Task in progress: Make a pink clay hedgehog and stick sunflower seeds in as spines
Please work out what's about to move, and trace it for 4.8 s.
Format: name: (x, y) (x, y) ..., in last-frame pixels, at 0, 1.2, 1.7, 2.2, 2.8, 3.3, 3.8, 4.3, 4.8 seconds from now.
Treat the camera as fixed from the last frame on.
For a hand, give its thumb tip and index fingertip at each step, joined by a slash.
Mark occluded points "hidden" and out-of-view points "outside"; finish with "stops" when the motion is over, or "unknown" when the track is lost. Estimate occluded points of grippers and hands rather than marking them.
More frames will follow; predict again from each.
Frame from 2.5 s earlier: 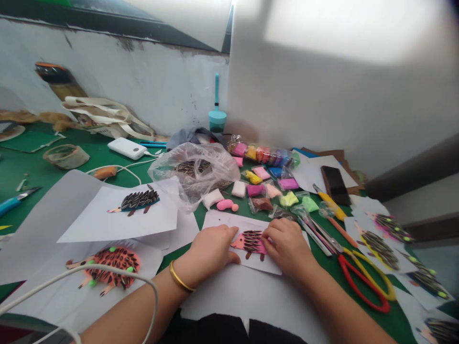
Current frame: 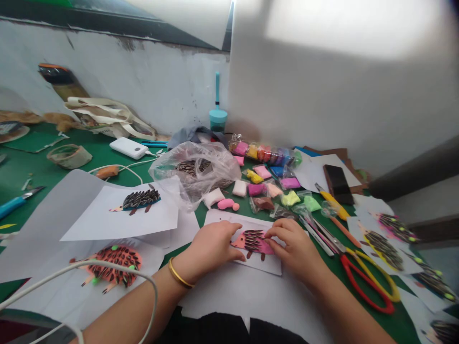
left hand: (246, 258)/(241, 228) (240, 261)/(239, 234) (241, 261)/(238, 234) (240, 261)/(239, 233) (240, 261)/(239, 233) (240, 260)/(239, 233) (240, 260)/(240, 232) (219, 202)/(252, 222) (223, 208)/(259, 228)
right hand: (269, 236)/(265, 238) (266, 238)/(266, 243) (265, 239)/(265, 242) (271, 238)/(269, 239) (268, 235)/(264, 236) (267, 234)/(266, 238) (268, 234)/(266, 237) (273, 233)/(265, 229) (262, 244)/(254, 240)

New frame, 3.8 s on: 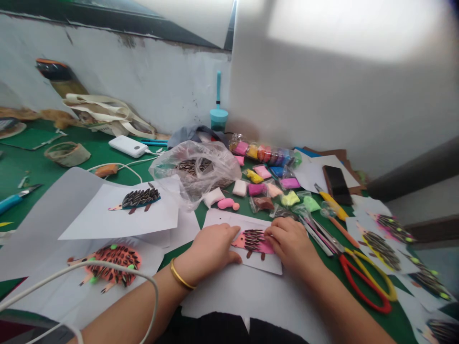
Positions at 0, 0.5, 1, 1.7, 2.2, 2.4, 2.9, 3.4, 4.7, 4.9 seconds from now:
small handful of sunflower seeds: hidden (238, 231) (243, 238) hidden hidden hidden hidden (248, 245) (243, 249) (224, 228)
striped sunflower seed: hidden hidden (256, 245) (267, 231) (266, 232) (266, 232) hidden hidden hidden hidden
left hand: (240, 260)/(240, 232) (220, 202)/(253, 221) (224, 207)/(260, 227) (240, 252)/(240, 224) (238, 254)/(236, 233) (239, 254)/(236, 234) (248, 247)/(242, 224) (229, 210)/(265, 231) (235, 213)/(262, 231) (224, 204)/(239, 213)
right hand: (268, 234)/(266, 237) (273, 232)/(266, 229) (263, 243)/(255, 240) (274, 230)/(273, 234) (272, 231)/(271, 235) (271, 231)/(269, 235) (272, 232)/(268, 233) (261, 244)/(252, 233) (280, 231)/(277, 233) (280, 232)/(273, 230)

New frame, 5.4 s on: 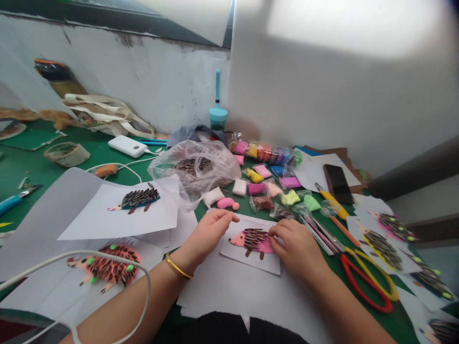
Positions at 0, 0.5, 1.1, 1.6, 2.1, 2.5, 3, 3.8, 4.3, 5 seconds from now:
small handful of sunflower seeds: hidden hidden hidden (245, 240) (244, 245) hidden hidden hidden (227, 233) (239, 239)
left hand: (234, 214)/(238, 222) (238, 255)/(238, 230) (242, 253)/(240, 226) (226, 206)/(257, 223) (226, 207)/(260, 226) (244, 229)/(240, 226) (240, 256)/(237, 230) (239, 254)/(236, 232) (232, 207)/(241, 213) (229, 207)/(256, 223)
right hand: (272, 235)/(270, 237) (270, 235)/(270, 239) (270, 234)/(269, 237) (272, 241)/(262, 233) (275, 236)/(265, 234) (279, 236)/(276, 239) (276, 240)/(273, 244) (272, 238)/(270, 243) (277, 236)/(277, 237) (266, 240)/(261, 242)

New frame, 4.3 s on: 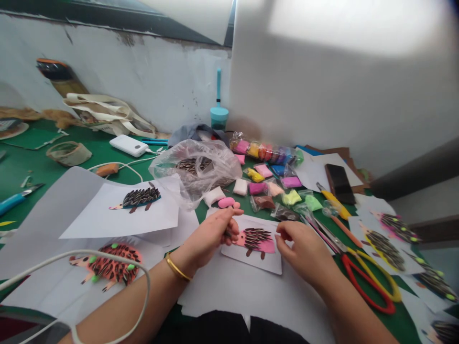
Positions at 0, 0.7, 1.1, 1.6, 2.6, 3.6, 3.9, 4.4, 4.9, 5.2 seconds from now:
small handful of sunflower seeds: (228, 232) (240, 239) hidden hidden hidden hidden hidden hidden hidden hidden
striped sunflower seed: hidden (260, 241) (272, 236) (267, 243) (265, 243) hidden hidden hidden hidden hidden
striped sunflower seed: hidden hidden hidden hidden hidden (251, 248) (258, 244) (267, 240) (267, 247) (265, 246)
left hand: (233, 207)/(242, 213) (230, 207)/(257, 222) (246, 224)/(244, 223) (243, 255)/(242, 229) (244, 256)/(241, 231) (225, 206)/(262, 222) (258, 243)/(256, 240) (256, 250)/(255, 240) (244, 263)/(255, 224) (244, 263)/(255, 223)
right hand: (278, 236)/(278, 237) (267, 240)/(263, 242) (278, 236)/(276, 240) (271, 243)/(272, 247) (268, 240)/(270, 246) (261, 250)/(252, 248) (265, 246)/(260, 248) (272, 240)/(269, 242) (272, 246)/(270, 249) (270, 245)/(270, 249)

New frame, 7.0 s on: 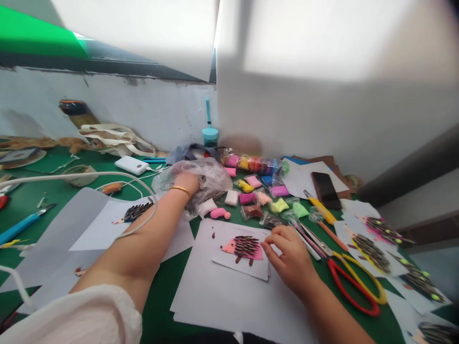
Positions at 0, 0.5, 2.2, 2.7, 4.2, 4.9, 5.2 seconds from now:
larger handful of sunflower seeds: hidden hidden (187, 218) (216, 237) stops
right hand: (266, 242)/(266, 248) (266, 244)/(266, 250) (220, 203)/(222, 201) (224, 225)/(223, 228) (260, 256)/(257, 260) stops

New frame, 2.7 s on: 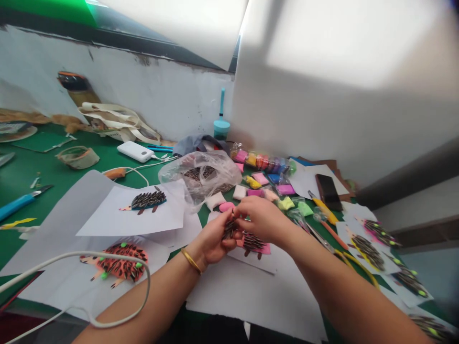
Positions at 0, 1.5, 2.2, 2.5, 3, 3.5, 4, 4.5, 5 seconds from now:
larger handful of sunflower seeds: (229, 228) (231, 230) (232, 232) (231, 230) (247, 245) (252, 256) hidden hidden hidden
striped sunflower seed: hidden hidden hidden hidden hidden (263, 251) (265, 255) (275, 238) (272, 240)
left hand: (236, 209)/(238, 218) (241, 220)/(239, 224) (239, 221)/(239, 224) (239, 219)/(239, 223) (243, 219)/(261, 230) (263, 240)/(271, 245) (272, 249)/(261, 261) (240, 221)/(243, 226) (243, 223)/(246, 229)
right hand: (239, 217)/(237, 220) (270, 250)/(267, 253) (268, 249)/(266, 253) (266, 249)/(265, 252) (271, 251)/(265, 237) (270, 253)/(265, 252) (269, 259)/(262, 255) (280, 239)/(276, 240) (276, 239)/(275, 241)

